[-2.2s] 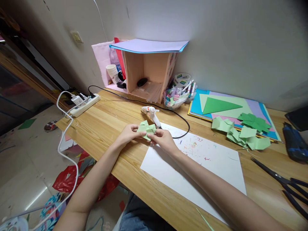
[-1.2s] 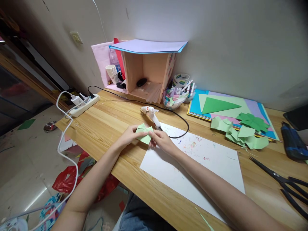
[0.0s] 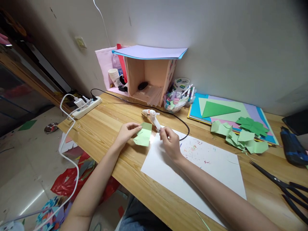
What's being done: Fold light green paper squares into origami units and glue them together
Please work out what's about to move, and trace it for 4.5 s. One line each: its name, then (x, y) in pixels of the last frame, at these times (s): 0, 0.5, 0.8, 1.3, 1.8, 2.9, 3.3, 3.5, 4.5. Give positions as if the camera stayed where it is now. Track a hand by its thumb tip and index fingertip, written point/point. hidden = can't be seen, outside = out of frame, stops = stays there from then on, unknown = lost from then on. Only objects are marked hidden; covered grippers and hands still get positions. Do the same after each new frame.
light green folded paper unit: (143, 135) (136, 131) (137, 130) (139, 131) (139, 131) (138, 129) (137, 127) (140, 127) (145, 131)
white hot glue gun: (152, 116) (156, 115) (156, 122) (156, 123) (155, 123) (156, 121) (155, 114) (152, 113) (152, 114)
left hand: (142, 128)/(141, 128) (134, 125)/(133, 125) (135, 125)/(133, 125) (138, 126)/(136, 127) (137, 126)/(135, 127) (136, 125)/(134, 125) (135, 123)/(132, 123) (136, 123)/(134, 123) (140, 124)/(142, 125)
right hand: (160, 129)/(160, 135) (154, 122)/(153, 122) (156, 130)/(154, 131) (154, 132)/(151, 131) (154, 131)/(150, 129) (155, 129)/(151, 128) (154, 122)/(153, 124) (152, 120)/(151, 120) (150, 139)/(149, 143)

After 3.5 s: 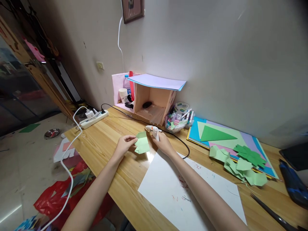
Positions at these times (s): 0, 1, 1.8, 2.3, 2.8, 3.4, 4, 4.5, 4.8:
light green folded paper unit: (142, 143) (147, 148) (146, 150) (149, 152) (149, 153) (150, 153) (149, 154) (148, 158) (149, 158)
left hand: (139, 139)/(137, 138) (143, 141)/(144, 141) (147, 146)/(143, 139) (150, 152)/(148, 145) (149, 152)/(149, 145) (148, 151)/(148, 146) (148, 147)/(147, 148) (147, 149)/(148, 152) (147, 150)/(147, 152)
right hand: (154, 138)/(153, 137) (151, 156)/(149, 161) (153, 153)/(151, 155) stops

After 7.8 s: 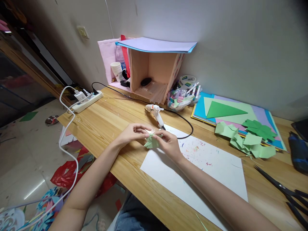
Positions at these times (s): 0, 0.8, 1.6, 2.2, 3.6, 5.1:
light green folded paper unit: (151, 141) (150, 141) (150, 141) (151, 142) (150, 135) (201, 129)
left hand: (149, 136)/(150, 131) (147, 136)/(140, 132) (148, 136)/(136, 130) (151, 135)/(151, 133) (137, 119)/(134, 118) (224, 130)/(218, 136)
right hand: (155, 136)/(153, 136) (154, 137)/(152, 137) (154, 137)/(152, 137) (153, 135)/(152, 136) (158, 131)/(155, 134) (219, 152)/(217, 142)

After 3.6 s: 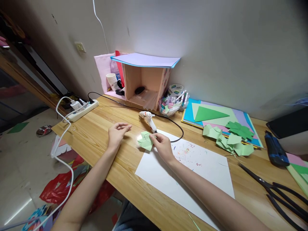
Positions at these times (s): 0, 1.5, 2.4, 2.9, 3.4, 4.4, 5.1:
light green folded paper unit: (145, 141) (190, 132) (193, 130) (195, 132) stops
light green folded paper unit: (212, 131) (212, 131) (221, 127) (170, 139) (129, 127) (130, 131) (131, 132)
left hand: (132, 126)/(128, 125) (204, 132)/(201, 137) (204, 125)/(201, 122) (170, 132)/(168, 133) (127, 123)/(127, 126) (128, 125)/(127, 128) (129, 126)/(128, 128)
right hand: (151, 136)/(149, 139) (203, 152)/(200, 143) (234, 129)/(226, 126) (182, 131)/(179, 130) (147, 125)/(150, 119) (147, 130)/(147, 133) (147, 130)/(146, 133)

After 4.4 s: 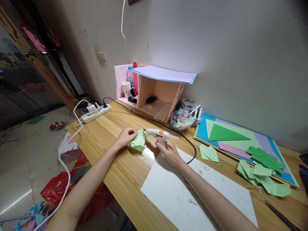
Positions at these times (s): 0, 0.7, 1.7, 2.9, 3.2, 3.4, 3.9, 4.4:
light green folded paper unit: (139, 141) (140, 141) (139, 139) (140, 137) (140, 137) (140, 137) (143, 141) (145, 143)
left hand: (138, 134)/(137, 137) (139, 135)/(138, 137) (138, 134)/(137, 136) (139, 132)/(139, 132) (139, 133)/(138, 131) (138, 132)/(137, 130) (141, 133)/(141, 133) (145, 138)/(143, 135)
right hand: (158, 143)/(156, 146) (157, 143)/(156, 146) (158, 142)/(159, 147) (161, 138)/(162, 139) (158, 143)/(163, 141) (168, 142)/(171, 135) (146, 151)/(146, 152) (146, 151)/(147, 154)

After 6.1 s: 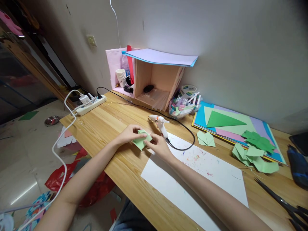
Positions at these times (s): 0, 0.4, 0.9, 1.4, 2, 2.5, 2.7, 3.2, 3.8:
light green folded paper unit: (142, 140) (141, 138) (141, 140) (143, 147) (142, 145) (135, 125) (135, 125) (139, 129) (140, 129)
left hand: (147, 136)/(145, 136) (144, 134)/(144, 132) (144, 136)/(145, 133) (144, 141)/(145, 139) (146, 139)/(143, 140) (135, 122)/(133, 124) (135, 120)/(133, 123) (139, 124)/(136, 125) (140, 124)/(137, 126)
right hand: (145, 141)/(146, 142) (148, 137)/(149, 140) (149, 137)/(149, 138) (149, 137)/(148, 140) (147, 139)/(148, 140) (147, 140)/(149, 142) (149, 138)/(147, 141) (174, 127)/(171, 125) (181, 109)/(177, 106)

